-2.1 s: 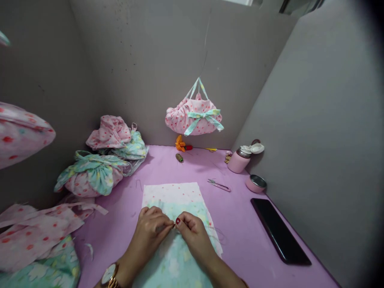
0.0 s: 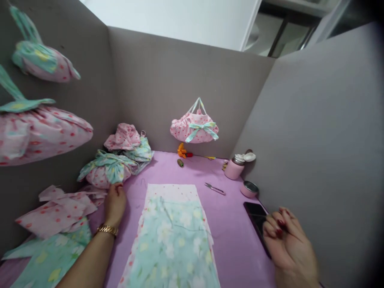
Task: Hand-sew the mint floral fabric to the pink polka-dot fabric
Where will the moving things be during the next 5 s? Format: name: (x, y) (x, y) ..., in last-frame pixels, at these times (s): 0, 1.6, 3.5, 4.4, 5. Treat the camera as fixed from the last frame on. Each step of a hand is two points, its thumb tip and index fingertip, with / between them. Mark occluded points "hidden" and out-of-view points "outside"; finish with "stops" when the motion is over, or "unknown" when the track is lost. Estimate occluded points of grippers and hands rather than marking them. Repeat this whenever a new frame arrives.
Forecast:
mint floral fabric layered with pink polka-dot fabric: (173, 244) (173, 244) (173, 244) (174, 224) (175, 221)
sewing needle with dark thread: (280, 211) outside (230, 184) (196, 200) (197, 200)
left hand: (121, 187)/(123, 183) (158, 229)/(160, 209) (150, 199)/(152, 189) (164, 194)/(154, 197) (165, 192)/(160, 203)
right hand: (278, 208)/(281, 212) (364, 201)/(373, 204) (226, 189)/(223, 185) (197, 200)/(202, 202) (197, 201)/(199, 204)

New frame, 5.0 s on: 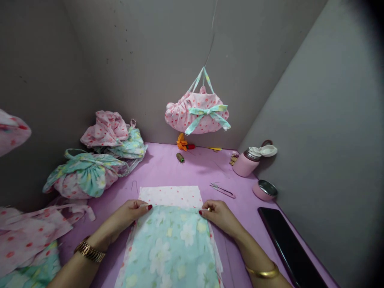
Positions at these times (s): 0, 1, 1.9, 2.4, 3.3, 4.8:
mint floral fabric layered with pink polka-dot fabric: (172, 250) (172, 257) (174, 265) (172, 256) (171, 252) (165, 282)
left hand: (158, 207)/(152, 218) (157, 210)/(155, 212) (156, 211)/(156, 211) (154, 208)/(156, 203) (154, 206)/(155, 205) (147, 213)/(146, 212)
right hand: (201, 211)/(203, 215) (203, 208)/(204, 211) (204, 208)/(203, 210) (203, 208)/(202, 209) (203, 210)/(203, 209) (206, 220)/(205, 221)

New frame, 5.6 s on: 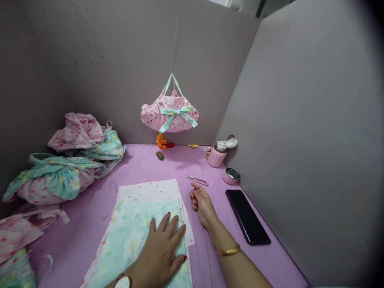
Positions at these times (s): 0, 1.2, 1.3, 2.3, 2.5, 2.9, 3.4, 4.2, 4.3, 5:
mint floral fabric layered with pink polka-dot fabric: (139, 241) (145, 246) (145, 243) (147, 245) (152, 247) (157, 244) (162, 245) (166, 244) (168, 245) (161, 239)
sewing needle with dark thread: (193, 186) (173, 201) (173, 200) (175, 201) (176, 201) (176, 199) (175, 200) (172, 204) stops
left hand: (180, 255)/(186, 226) (126, 204)/(123, 209) (126, 202)/(121, 208) (134, 201)/(136, 202) (144, 201)/(144, 199) (147, 202)/(142, 206) (157, 199)/(156, 204) (170, 205)/(166, 209) (173, 209)/(166, 211) (166, 204)/(163, 211)
right hand: (193, 190)/(191, 185) (175, 203)/(176, 203) (177, 202)/(176, 203) (179, 203)/(178, 205) (179, 203)/(178, 204) (179, 202)/(178, 203) (177, 203)/(177, 204) (172, 207)/(174, 207) (171, 208)/(173, 208) (167, 205)/(169, 209)

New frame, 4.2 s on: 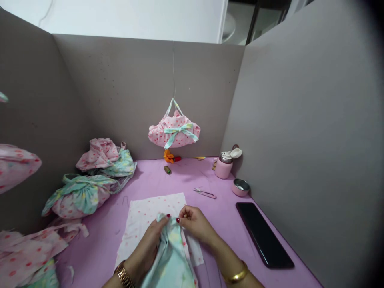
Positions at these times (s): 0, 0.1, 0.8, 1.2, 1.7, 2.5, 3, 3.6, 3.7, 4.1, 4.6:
mint floral fabric layered with pink polka-dot fabric: (172, 258) (174, 260) (168, 254) (166, 253) (166, 257) (166, 255) stops
sewing needle with dark thread: (179, 218) (178, 219) (176, 218) (175, 219) (174, 221) (175, 216) (174, 217) (180, 209) (175, 214) (175, 217) (174, 219)
right hand: (179, 221)/(180, 221) (178, 222)/(180, 222) (173, 219)/(176, 223) (173, 220)/(174, 225) (173, 221)/(174, 227) (174, 217)/(177, 224) (173, 216)/(175, 224) (181, 210)/(179, 213) (179, 212)/(177, 215) (179, 217)/(174, 221) (178, 220)/(170, 222)

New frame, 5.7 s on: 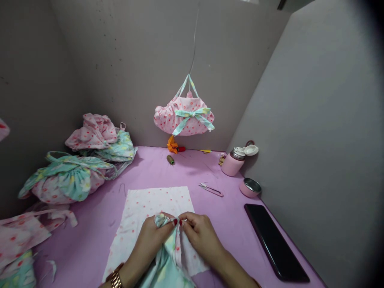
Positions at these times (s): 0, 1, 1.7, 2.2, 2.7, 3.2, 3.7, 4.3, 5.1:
left hand: (175, 220)/(176, 226) (175, 219)/(174, 225) (173, 221)/(171, 229) (175, 220)/(172, 228) (176, 219)/(173, 226) (174, 221)/(167, 230) (175, 218)/(172, 226) stops

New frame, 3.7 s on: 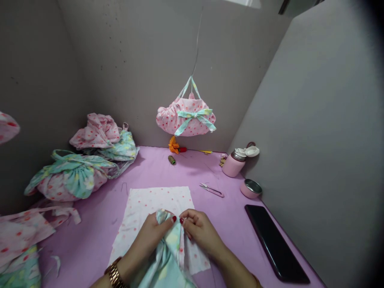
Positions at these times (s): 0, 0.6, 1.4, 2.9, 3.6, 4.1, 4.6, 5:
mint floral fabric layered with pink polka-dot fabric: (169, 258) (167, 258) (166, 259) (163, 266) (163, 268) (163, 269) (164, 270) (170, 264)
sewing needle with dark thread: (179, 218) (180, 218) (181, 218) (173, 216) (314, 173) (251, 195) (207, 210) (180, 220)
right hand: (179, 219)/(179, 224) (179, 218)/(178, 224) (181, 219)/(181, 223) (176, 218)/(173, 224) (313, 167)/(318, 177) unknown

